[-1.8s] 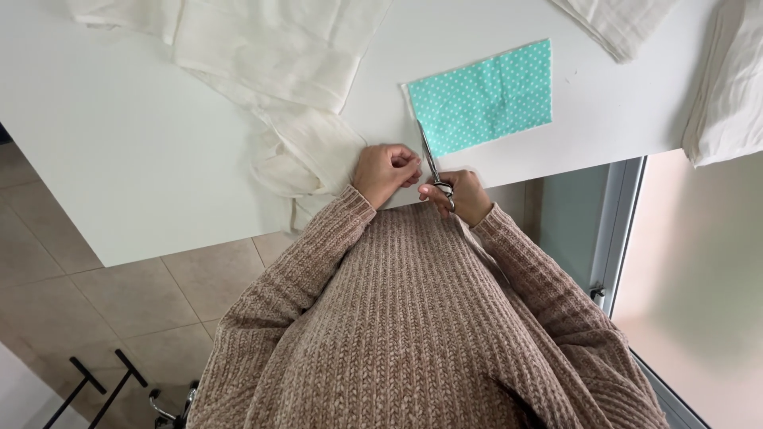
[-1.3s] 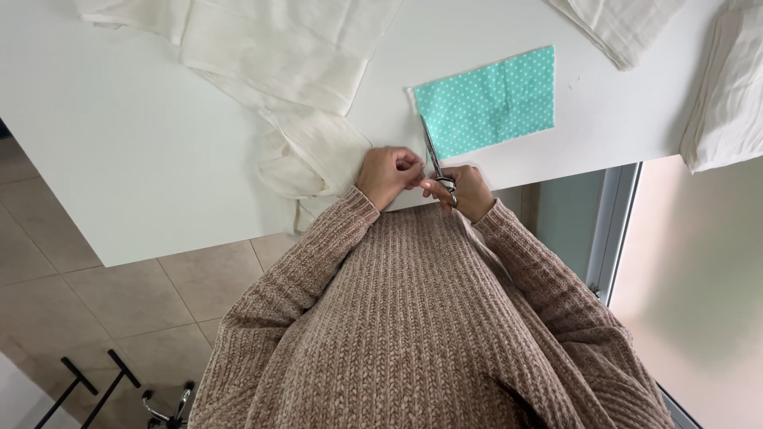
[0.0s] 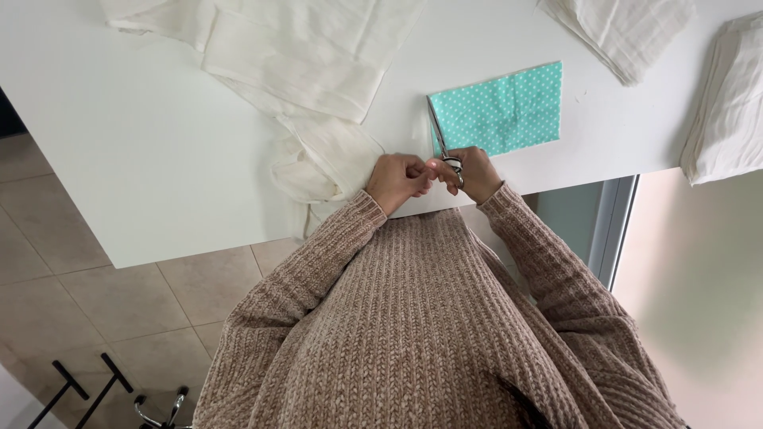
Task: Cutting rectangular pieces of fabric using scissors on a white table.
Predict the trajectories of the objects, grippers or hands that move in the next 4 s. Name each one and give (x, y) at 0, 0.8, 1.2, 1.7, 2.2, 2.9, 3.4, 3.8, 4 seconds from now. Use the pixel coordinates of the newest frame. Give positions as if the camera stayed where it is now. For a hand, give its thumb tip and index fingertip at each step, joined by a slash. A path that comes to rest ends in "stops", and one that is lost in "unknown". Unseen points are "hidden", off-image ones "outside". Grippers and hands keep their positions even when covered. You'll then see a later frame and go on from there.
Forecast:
metal scissors: (444, 151) (538, 147) (585, 108) (533, 121) stops
turquoise polka-dot fabric rectangle: (497, 111) (497, 111) (497, 111) (359, 147) (354, 151) (421, 18) (412, 28) (334, 66) (311, 217)
thin white fabric strip: (422, 129) outside outside outside outside outside outside hidden hidden
left hand: (432, 177)/(429, 179) (457, 34)/(450, 44) outside (380, 138)/(370, 100) (357, 141)/(357, 112) (393, 4)/outside (370, 21)/outside (315, 73)/(298, 32) (268, 139)/(239, 109)
right hand: (429, 163)/(439, 178) (517, 178)/(535, 152) (560, 139)/(591, 101) (444, 130)/(447, 93) (410, 132)/(416, 117) (485, 62)/(514, 7) (487, 33)/(505, 17) (406, 124)/(408, 120) (390, 198)/(384, 192)

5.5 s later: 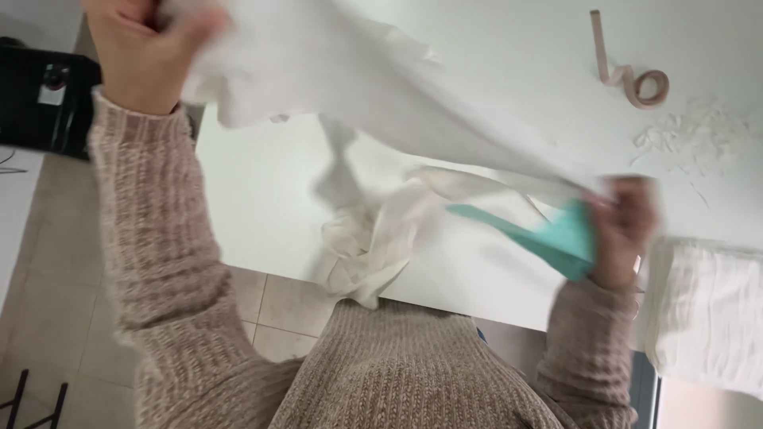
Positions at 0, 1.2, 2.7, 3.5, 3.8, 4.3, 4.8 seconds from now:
turquoise polka-dot fabric rectangle: (551, 238) (542, 263) (470, 293) (523, 295) (614, 328) (596, 263) (564, 241)
large white cloth remnant: (346, 83) (432, 158) (435, 130) (428, 127) (430, 129) (461, 128) (486, 110)
left hand: (222, 19)/(196, 32) (381, 93)/(384, 55) (377, 129)/(384, 98) (437, 210)/(462, 183) (448, 278)/(478, 257) (455, 292)/(474, 287) (487, 251)/(524, 197)
right hand: (584, 200)/(604, 192) (589, 227)/(611, 220) (485, 269)/(499, 249) (557, 275)/(590, 260) (654, 326)/(692, 335) (610, 266)/(648, 256) (531, 239)/(559, 223)

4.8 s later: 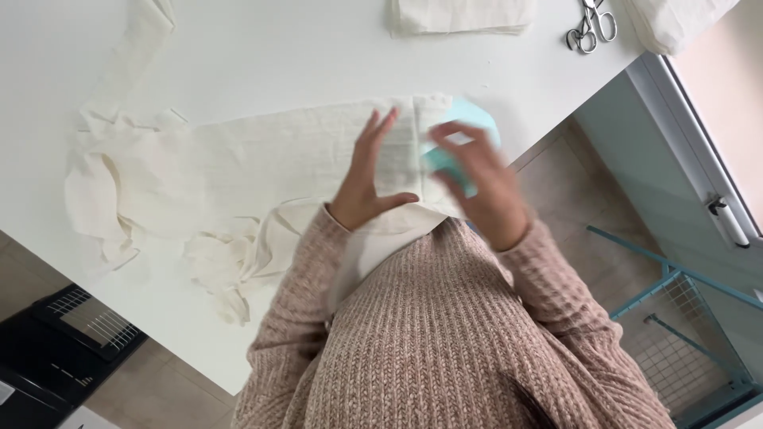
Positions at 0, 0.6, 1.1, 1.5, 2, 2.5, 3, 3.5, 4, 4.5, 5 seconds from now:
metal scissors: (590, 17) (590, 17) (590, 17) (590, 17) (590, 17) (590, 17) (590, 17) (590, 17) (590, 17) (603, 25) (609, 44)
turquoise polka-dot fabric rectangle: (463, 141) (395, 144) (392, 141) (389, 142) (394, 140) (394, 142) (395, 133) (395, 136) (398, 136) (375, 153) (375, 153)
left hand: (426, 196)/(404, 123) (345, 130)/(335, 119) (344, 143)/(331, 128) (339, 144)/(327, 130) (341, 143)/(328, 125) (340, 140)/(327, 125) (347, 149)/(330, 126) (347, 153)/(328, 127) (401, 149)/(396, 118) (420, 161)/(411, 124) (411, 192)/(399, 162)
right hand: (437, 167)/(440, 134) (440, 132)/(466, 87) (444, 129)/(465, 90) (442, 130)/(462, 89) (445, 129)/(466, 88) (447, 132)/(471, 91) (451, 145)/(474, 99) (449, 151)/(468, 105) (432, 142)/(430, 112) (587, 47)/(607, 26) (616, 56)/(626, 33)

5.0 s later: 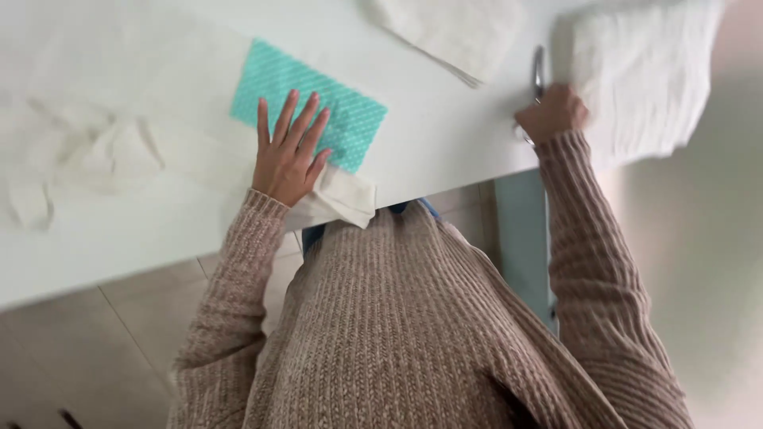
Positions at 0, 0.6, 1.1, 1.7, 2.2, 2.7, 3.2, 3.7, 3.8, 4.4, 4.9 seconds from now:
metal scissors: (536, 95) (344, 196) (330, 191) (311, 188) (297, 187) (283, 191) (270, 190) (259, 184) (256, 179) (245, 174) (229, 173)
left hand: (331, 146)/(330, 108) (316, 201)/(315, 181) (318, 203)/(314, 190) (317, 204)/(310, 196) (315, 207)/(309, 201) (310, 214)/(306, 206) (304, 219)/(301, 210) (305, 221)/(304, 211) (307, 220)/(306, 210) (311, 223)/(311, 213) (314, 224)/(315, 215)
right hand: (533, 110)/(547, 95) (390, 214)/(370, 187) (370, 207)/(372, 192) (357, 203)/(380, 198) (346, 199)/(368, 197) (334, 200)/(354, 197) (322, 197)/(344, 196) (313, 192)/(335, 191) (311, 188)/(333, 188) (304, 179)/(325, 180) (291, 176)/(312, 175)

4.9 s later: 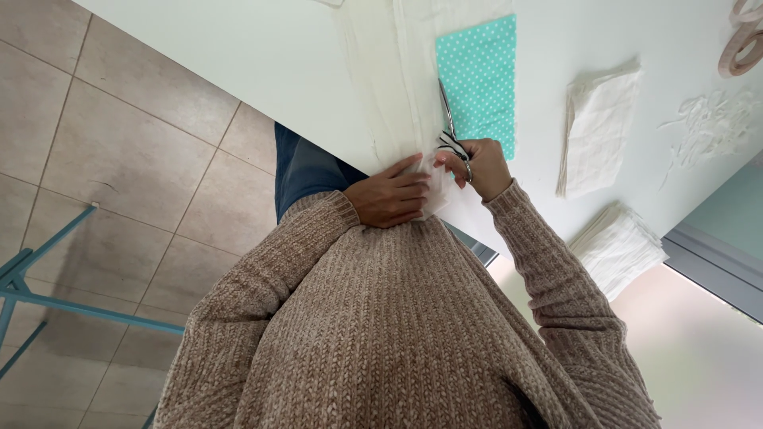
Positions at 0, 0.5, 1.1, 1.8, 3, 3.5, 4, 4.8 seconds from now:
metal scissors: (452, 132) (447, 115) (452, 97) (542, 175) (496, 183) (495, 179) (497, 172) (515, 162)
large white cloth remnant: (391, 74) (391, 74) (391, 74) outside (566, 82) stops
left hand: (424, 214)/(423, 204) (421, 214)/(422, 203) (424, 215)/(427, 205) (429, 142)/(428, 131) (478, 158)/(503, 144) stops
right hand: (434, 158)/(447, 171) (431, 139)/(437, 154) (432, 125)/(441, 138) (510, 189)/(516, 173) (488, 177)/(472, 188) (484, 174)/(468, 185) (489, 165)/(471, 175) (507, 156)/(487, 163)

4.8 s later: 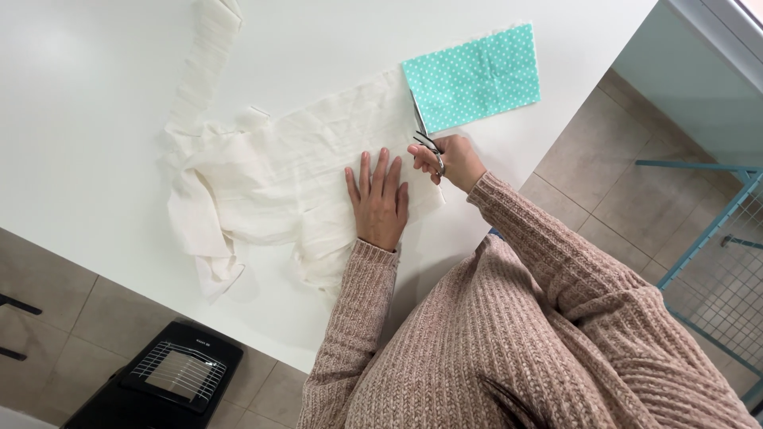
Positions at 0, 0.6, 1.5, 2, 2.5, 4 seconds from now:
metal scissors: (424, 135) (425, 124) (418, 100) (437, 160) (507, 175) (510, 188)
turquoise polka-dot fabric rectangle: (472, 79) (472, 79) (472, 79) (472, 79) (383, 156) (416, 164)
left hand: (407, 180)/(400, 157) (407, 179)/(400, 156) (407, 181)/(400, 158) (396, 191)/(388, 167) (445, 180)/(426, 148) (439, 185)/(435, 163)
right hand: (412, 149)/(419, 166) (410, 137)/(418, 154) (401, 115)/(411, 133) (427, 187)/(447, 188) (497, 203)/(506, 197) (511, 217)/(524, 207)

